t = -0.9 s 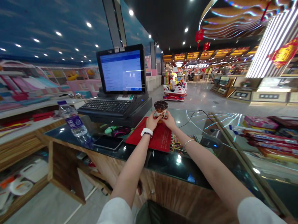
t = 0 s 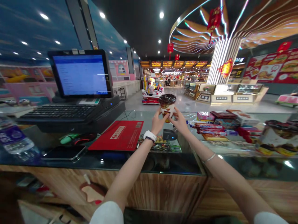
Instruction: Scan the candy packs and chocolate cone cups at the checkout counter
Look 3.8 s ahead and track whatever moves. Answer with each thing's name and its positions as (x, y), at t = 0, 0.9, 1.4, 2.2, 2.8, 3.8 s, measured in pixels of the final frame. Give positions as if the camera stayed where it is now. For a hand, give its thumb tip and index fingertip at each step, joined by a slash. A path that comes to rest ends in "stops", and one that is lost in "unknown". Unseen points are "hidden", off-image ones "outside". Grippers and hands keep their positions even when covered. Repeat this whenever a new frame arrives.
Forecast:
chocolate cone cup: (167, 107) (166, 111) (168, 111) (169, 113) (174, 117) (179, 120)
left hand: (168, 115)/(163, 108) (162, 113)/(163, 113) (171, 122)/(162, 109) (171, 126)/(162, 108) (171, 124)/(169, 114) (167, 126)/(169, 117)
right hand: (168, 118)/(172, 107) (162, 131)/(169, 111) (169, 125)/(172, 111) (169, 129)/(166, 115) (170, 125)/(168, 117) (172, 125)/(168, 117)

